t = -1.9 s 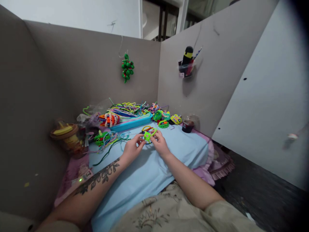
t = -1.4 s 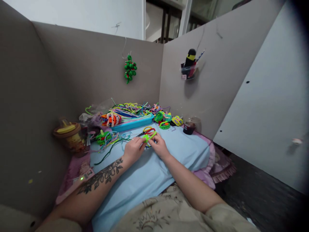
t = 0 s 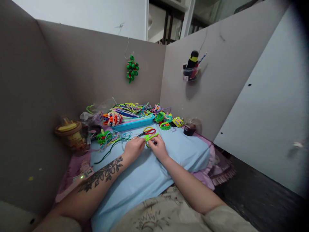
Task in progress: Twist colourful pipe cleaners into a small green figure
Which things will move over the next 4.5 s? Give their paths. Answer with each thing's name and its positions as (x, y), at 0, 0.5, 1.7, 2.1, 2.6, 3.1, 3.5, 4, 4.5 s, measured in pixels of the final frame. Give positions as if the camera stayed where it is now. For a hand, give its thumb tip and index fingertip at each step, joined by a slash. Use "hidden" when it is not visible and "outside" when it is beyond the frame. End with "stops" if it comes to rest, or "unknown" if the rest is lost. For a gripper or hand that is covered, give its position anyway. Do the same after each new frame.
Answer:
left hand: (144, 143)/(145, 143) (146, 142)/(145, 135) (145, 141)/(144, 137) stops

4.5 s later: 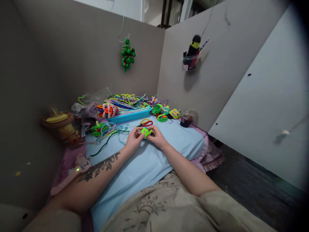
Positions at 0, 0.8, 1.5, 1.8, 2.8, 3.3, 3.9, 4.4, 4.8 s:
left hand: (145, 134)/(143, 130) (145, 133)/(142, 129) (146, 134)/(143, 129) (145, 133)/(143, 127) (146, 133)/(143, 126) (146, 134)/(143, 127) (145, 136)/(140, 123) (144, 133)/(139, 124) (143, 133)/(140, 126)

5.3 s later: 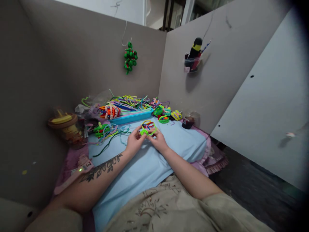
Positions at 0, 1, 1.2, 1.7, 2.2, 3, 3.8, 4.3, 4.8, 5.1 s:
right hand: (146, 137)/(147, 132) (149, 134)/(151, 136) (149, 134)/(150, 132) (148, 135)/(149, 136) (148, 135)/(148, 136) (150, 134)/(150, 132) (150, 135)/(147, 135) (150, 138)/(148, 135) (149, 139)/(149, 134) (151, 142)/(150, 135)

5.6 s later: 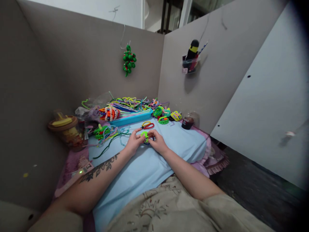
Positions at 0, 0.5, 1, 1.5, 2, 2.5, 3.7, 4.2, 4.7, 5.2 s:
right hand: (149, 140)/(148, 135) (149, 138)/(149, 137) (151, 135)/(150, 134) (149, 136)/(147, 136) (150, 136)/(148, 138) (150, 134)/(152, 130) (149, 135)/(149, 135) stops

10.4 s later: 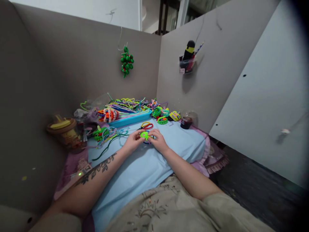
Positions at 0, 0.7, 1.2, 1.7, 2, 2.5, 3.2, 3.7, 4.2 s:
right hand: (147, 138)/(147, 137) (148, 137)/(148, 138) (147, 139)/(147, 137) (148, 137)/(148, 138) (148, 137)/(149, 137) (150, 135)/(152, 138) stops

